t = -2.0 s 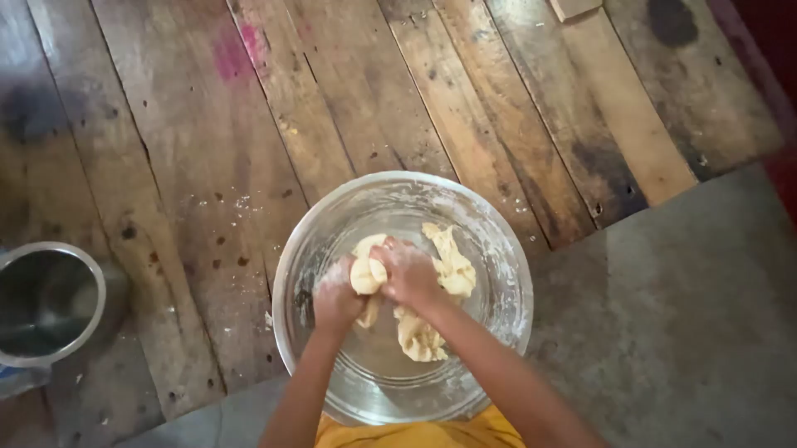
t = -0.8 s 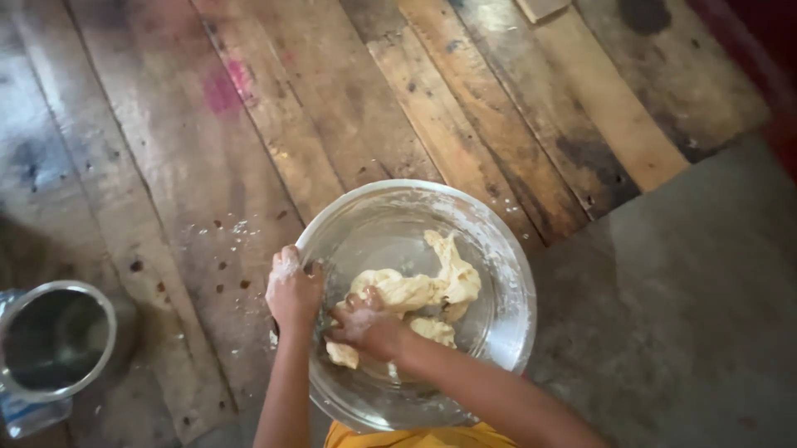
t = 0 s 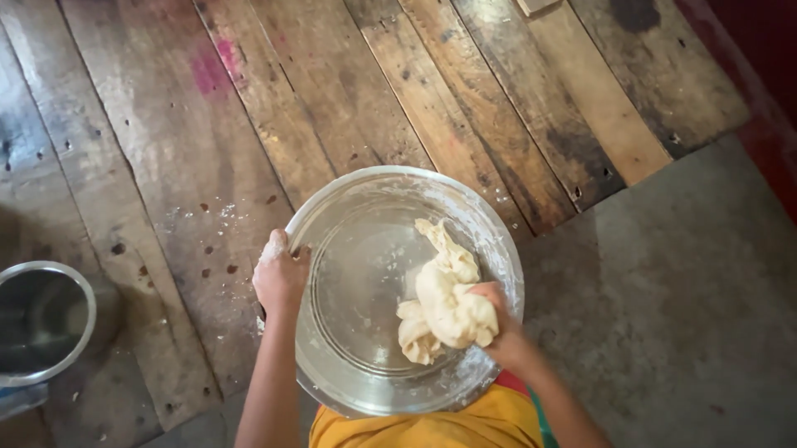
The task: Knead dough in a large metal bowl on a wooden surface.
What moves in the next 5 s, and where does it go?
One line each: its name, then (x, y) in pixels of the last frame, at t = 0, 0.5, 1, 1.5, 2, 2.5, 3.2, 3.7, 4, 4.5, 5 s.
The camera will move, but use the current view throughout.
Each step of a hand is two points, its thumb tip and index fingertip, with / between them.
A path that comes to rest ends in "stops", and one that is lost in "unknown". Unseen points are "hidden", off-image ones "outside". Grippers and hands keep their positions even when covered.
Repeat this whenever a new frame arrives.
pale dough: (446, 302) (414, 281) (415, 313) (412, 301) (395, 254) (391, 231) (415, 323) (445, 264) (379, 265) (416, 337) (393, 337)
large metal bowl: (401, 291) (403, 288) (403, 285) (408, 281) (407, 285) (410, 273) (409, 275) stops
left hand: (307, 248)/(286, 242) (307, 244)/(285, 241) (309, 242)/(287, 237) (312, 236)/(290, 232) (297, 229)/(288, 239) (299, 232)/(292, 240) (295, 230)/(290, 243) (320, 247)/(289, 242) (312, 231)/(291, 237) stops
right hand: (458, 339)/(467, 298) (390, 251)/(392, 239) (376, 349)/(373, 348) (343, 354)/(342, 335) (372, 210)/(380, 207) (346, 223)/(367, 180) (404, 375)/(392, 363) (447, 237)/(467, 214) (348, 266)/(352, 245) (446, 353)/(440, 323) (451, 326)/(435, 303)

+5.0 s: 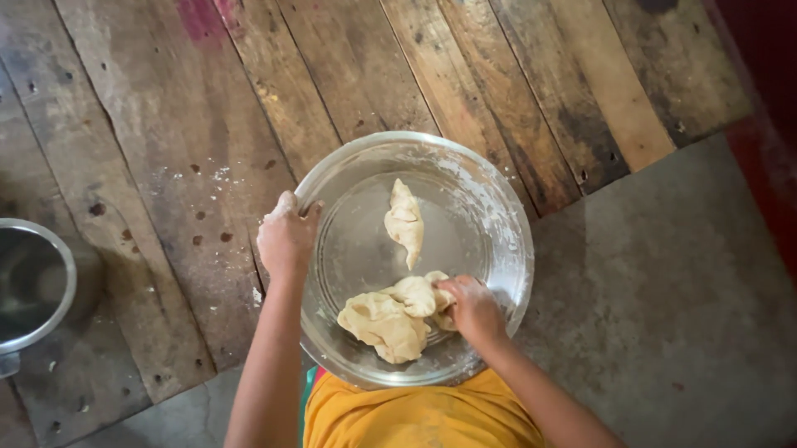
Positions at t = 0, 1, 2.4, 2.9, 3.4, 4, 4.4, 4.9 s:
pale dough: (396, 316) (401, 287) (410, 309) (387, 303) (321, 327) (393, 273) (396, 276) (401, 280)
large metal bowl: (412, 260) (405, 276) stops
left hand: (322, 205)/(296, 213) (388, 327)/(389, 287) outside/(405, 447) unknown
right hand: (454, 307)/(440, 284) (401, 339)/(405, 276) (413, 271)/(414, 259) (408, 284)/(416, 255) (409, 279)/(420, 250) (427, 310)/(439, 255) (385, 332)/(377, 268) (396, 262)/(398, 249)

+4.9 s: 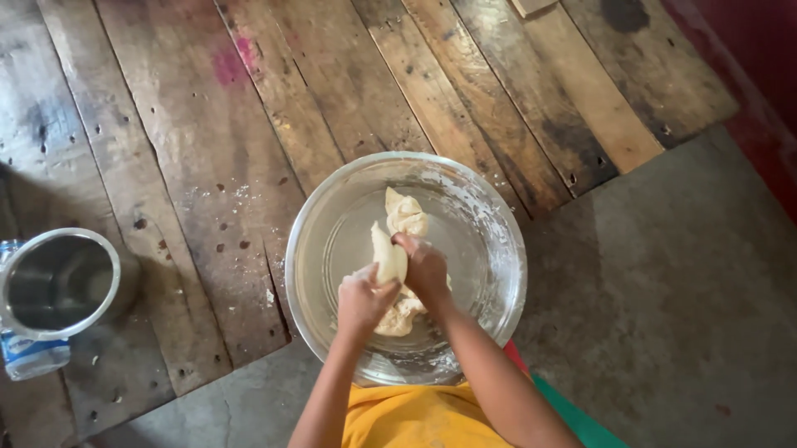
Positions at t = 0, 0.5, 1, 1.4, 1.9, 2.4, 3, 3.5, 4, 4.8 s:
pale dough: (395, 268) (390, 283) (385, 282) (396, 259) (403, 256) (387, 280) (403, 282) (401, 280) (404, 281) (400, 287)
left hand: (396, 280)/(381, 265) (405, 369)/(389, 356) (207, 425)/(222, 400) (406, 282)/(392, 264) (396, 277)/(384, 264) (395, 284)/(382, 274) (378, 283)/(388, 273) (393, 246)/(388, 249) (393, 236)/(397, 240) (383, 235)/(380, 213)
right hand: (390, 251)/(392, 240) (391, 250)/(394, 243) (391, 249)/(398, 225) (406, 247)/(407, 226) (402, 222)/(408, 170) (376, 257)/(377, 233) (400, 310)/(391, 304) (376, 294)/(378, 293) (404, 322)/(393, 302) (496, 286)/(517, 268)

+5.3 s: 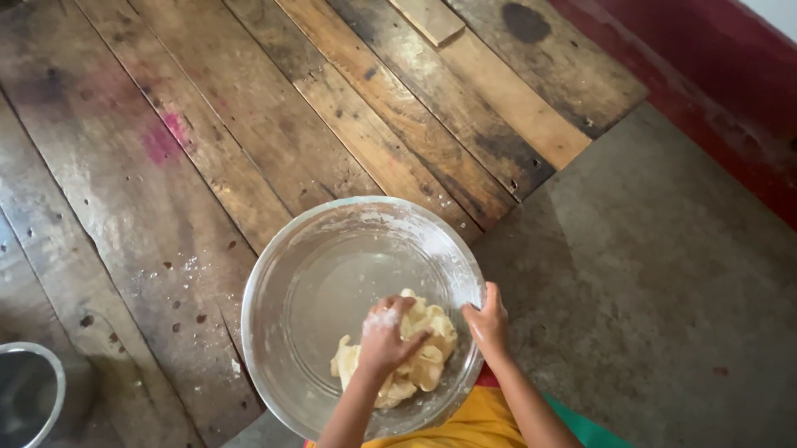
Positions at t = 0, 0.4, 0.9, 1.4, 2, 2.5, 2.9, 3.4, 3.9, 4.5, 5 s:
pale dough: (396, 351) (394, 356) (374, 309) (379, 310) (380, 318) (383, 317) (383, 314) (377, 339) (376, 327) (373, 331) (375, 324)
left hand: (425, 327)/(410, 300) (411, 325)/(398, 318) (372, 263)/(359, 270) (398, 337)/(398, 309) (369, 310)/(361, 288) (403, 273)/(390, 274) (395, 251)/(386, 271) (398, 332)/(387, 334) (383, 288)/(364, 259) (398, 299)/(382, 291) (392, 264)/(383, 278)
right hand: (467, 302)/(482, 283) (462, 301)/(479, 281) (460, 304)/(475, 289) (458, 304)/(477, 289) (456, 306)/(474, 292) (456, 306)/(472, 291) (454, 305)/(472, 291) (457, 308)/(473, 293) (454, 307)/(474, 292) (451, 306)/(470, 291) (448, 303)/(470, 287)

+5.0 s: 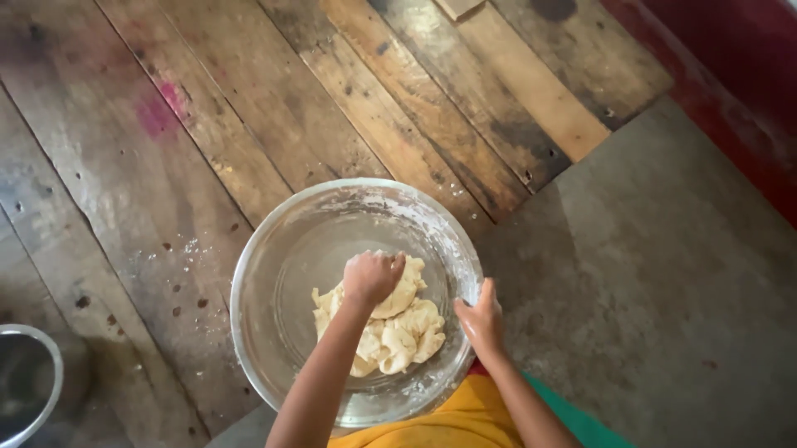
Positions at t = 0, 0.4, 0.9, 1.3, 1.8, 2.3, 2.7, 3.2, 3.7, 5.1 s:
pale dough: (384, 319) (384, 341) (365, 345) (375, 344) (371, 331) (376, 347) (372, 359) (346, 324) (366, 276) (368, 305)
large metal bowl: (357, 304) (357, 307) (362, 310) (362, 310) (362, 310) (362, 310) (370, 314) (371, 306) (373, 310) (379, 306)
left hand: (403, 258)/(392, 271) (409, 351)/(397, 334) (377, 373)/(382, 358) (363, 322)/(357, 316) (335, 277)/(334, 295) (320, 292)/(314, 283) (278, 262)/(249, 262) (281, 252)/(259, 266) stops
right hand: (458, 299)/(480, 283) (460, 299)/(478, 288) (397, 351)/(393, 314) (374, 386)/(369, 324) (363, 328)/(368, 287) (379, 363)/(374, 312) (398, 435)/(355, 365) (316, 332)/(278, 324) (370, 247)/(357, 221) (337, 317)/(325, 310)

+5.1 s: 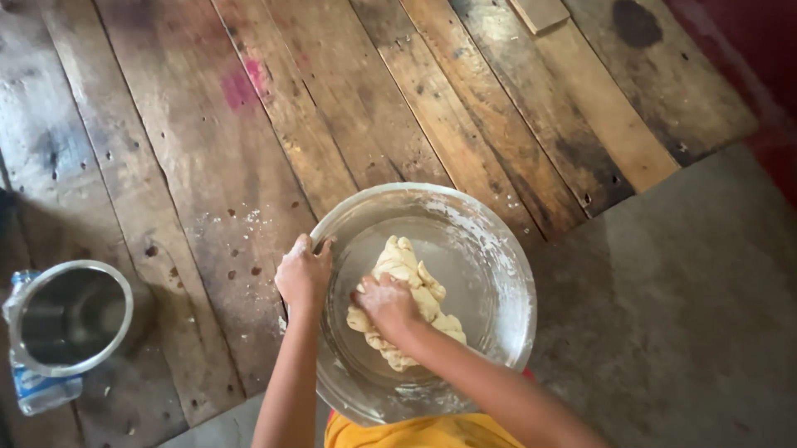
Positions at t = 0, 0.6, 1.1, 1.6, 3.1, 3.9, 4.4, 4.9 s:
pale dough: (403, 302) (408, 314) (402, 304) (402, 303) (396, 302) (395, 303) (404, 340) (443, 357)
right hand: (373, 308)/(362, 300) (430, 334)/(432, 340) (388, 298)/(388, 301) (391, 313)/(382, 297) (387, 299)/(397, 267) (370, 261)/(377, 227) (373, 345)/(368, 338) (461, 391)/(462, 390)

